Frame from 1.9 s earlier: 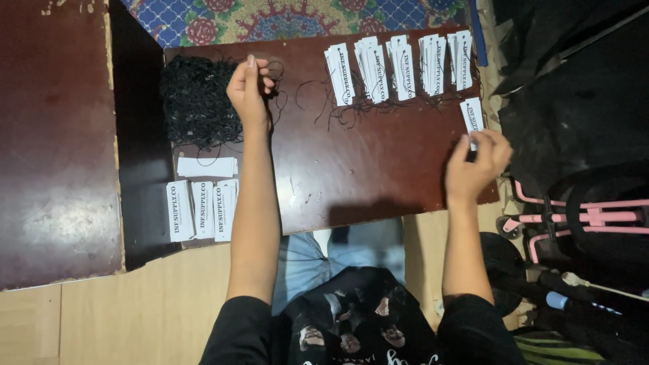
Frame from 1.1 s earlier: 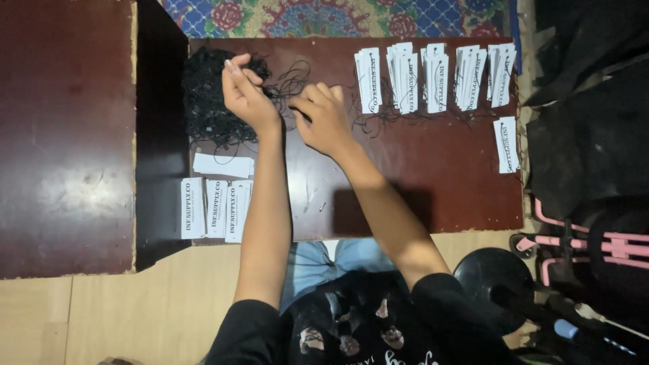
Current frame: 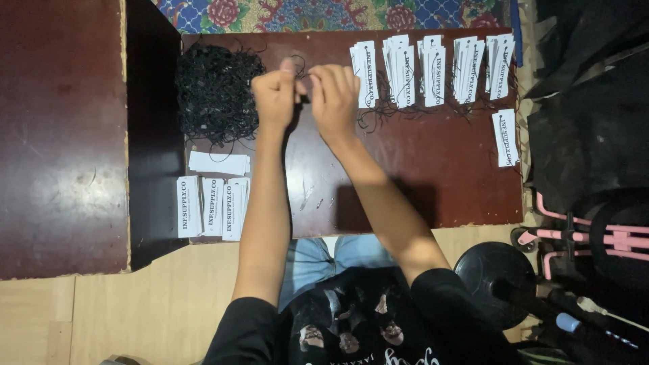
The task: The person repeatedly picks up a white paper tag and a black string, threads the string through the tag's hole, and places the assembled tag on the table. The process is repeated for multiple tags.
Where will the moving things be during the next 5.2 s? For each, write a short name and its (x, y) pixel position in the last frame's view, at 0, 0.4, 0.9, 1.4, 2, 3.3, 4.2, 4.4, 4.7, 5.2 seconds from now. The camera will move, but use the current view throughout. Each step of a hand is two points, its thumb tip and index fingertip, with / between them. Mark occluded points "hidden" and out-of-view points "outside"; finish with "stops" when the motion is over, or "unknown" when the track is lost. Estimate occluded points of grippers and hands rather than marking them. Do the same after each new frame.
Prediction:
white paper tag: (219, 162) (219, 162) (219, 162) (219, 162) (213, 165) (337, 86) (315, 86) (302, 78) (294, 72) (308, 73)
black string: (303, 76) (282, 78) (278, 82) (317, 79) (313, 76) (323, 75) (311, 76) (296, 85) (292, 78) (305, 74)
left hand: (290, 63)/(305, 92) (256, 54)/(269, 56) (255, 50)/(263, 45) (318, 78)/(317, 73) (314, 73)/(315, 69) (326, 76)/(333, 72) (304, 63)/(308, 68) (288, 55)/(293, 60) (269, 53)/(274, 54) (286, 55)/(290, 57)
right hand: (315, 76)/(312, 74) (302, 107)/(299, 108) (301, 122)/(304, 127) (239, 160)/(233, 172) (212, 158)/(212, 165) (339, 77)/(331, 67) (325, 107)/(323, 114) (309, 121)/(303, 133) (310, 110)/(309, 116) (312, 89)/(313, 78)

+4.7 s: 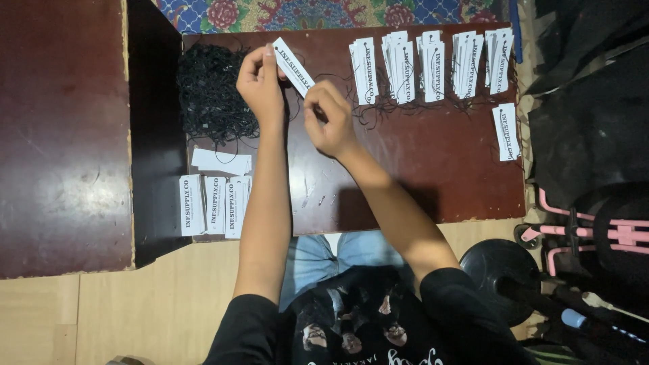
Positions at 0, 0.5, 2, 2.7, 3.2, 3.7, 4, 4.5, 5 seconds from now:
white paper tag: (294, 69) (308, 70) (508, 130) stops
black string: (292, 74) (305, 70) (511, 128) (509, 134) stops
black string: hidden hidden hidden hidden (284, 90) (309, 73) (287, 78) (272, 89) (304, 70)
left hand: (268, 51)/(274, 52) (285, 52)/(290, 54) (285, 52)/(293, 54) (240, 54)/(265, 55) (223, 61)/(254, 58) (304, 68)/(314, 84) (273, 55)/(282, 56) (258, 52)/(264, 43) (303, 67)/(305, 77)
right hand: (311, 106)/(309, 112) (312, 86)/(313, 75) (495, 118)/(523, 103) (413, 103)/(416, 121) (288, 116)/(291, 116) (313, 76)/(310, 74) (298, 99)/(297, 106) (284, 119)/(277, 120) (249, 153)/(240, 167)

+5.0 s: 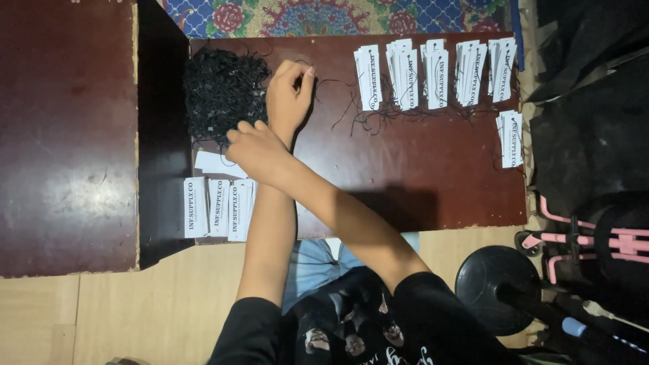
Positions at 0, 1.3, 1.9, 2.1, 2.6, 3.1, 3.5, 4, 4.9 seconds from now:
white paper tag: (223, 164) (217, 160) (219, 161) (224, 157) (342, 86) (343, 84) (334, 85) (335, 89) (308, 72)
black string: (311, 73) (313, 75) (316, 76) (313, 74) (317, 73) (329, 77) (325, 77) (328, 76) (313, 75)
left hand: (310, 69)/(312, 80) (312, 71)/(315, 76) (313, 74)/(317, 79) (311, 72)/(316, 77) (313, 70)/(318, 76) (330, 80)/(337, 76) (325, 79)/(333, 76) (327, 76)/(328, 91) (288, 56)/(293, 55)
right hand: (254, 154)/(244, 167) (233, 157)/(229, 164) (245, 163)/(251, 175) (222, 144)/(217, 150) (342, 74)/(342, 68) (344, 77)/(338, 64) (336, 78)/(329, 69) (337, 78)/(332, 78) (330, 85)/(332, 78)

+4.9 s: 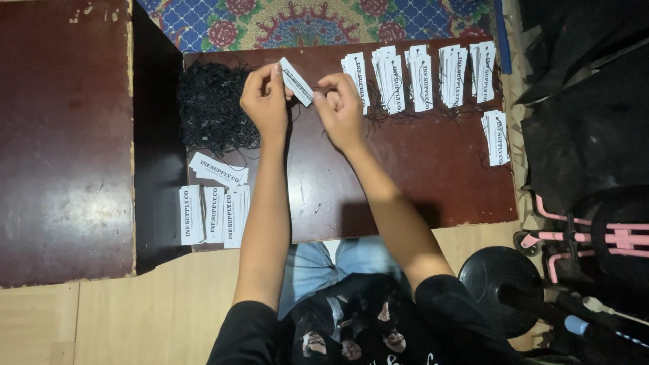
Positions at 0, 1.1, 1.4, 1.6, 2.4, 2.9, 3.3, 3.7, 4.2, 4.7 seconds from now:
white paper tag: (295, 81) (436, 96) (522, 134) (512, 142) (502, 136) stops
black string: (300, 84) (438, 97) (523, 135) (514, 144) (503, 135) (502, 133) (503, 132) (504, 131) hidden hidden
right hand: (317, 93)/(319, 87) (431, 113)/(438, 103) (515, 149)/(525, 142) (510, 155)/(517, 146) (492, 133)/(508, 131) (487, 129)/(505, 125) (492, 125)/(506, 123) (487, 122)/(507, 119) (492, 122)/(504, 119) (501, 124)/(500, 117)

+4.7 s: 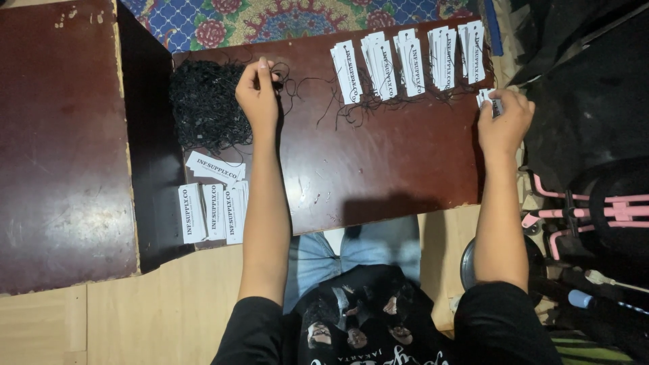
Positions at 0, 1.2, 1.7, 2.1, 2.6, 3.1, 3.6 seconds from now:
black string: hidden hidden hidden hidden (281, 102) (307, 79) (301, 74)
left hand: (261, 63)/(274, 68) (258, 62)/(273, 66) (236, 67)/(251, 68) (225, 68)/(241, 70) (221, 68)/(237, 69) (296, 74)/(304, 99) (257, 67)/(266, 75)
right hand: (491, 103)/(490, 96) (488, 85)/(497, 82) (274, 116)/(270, 102) (287, 95)/(280, 90) (286, 116)/(284, 114) (321, 70)/(313, 70) (345, 65)/(338, 60)

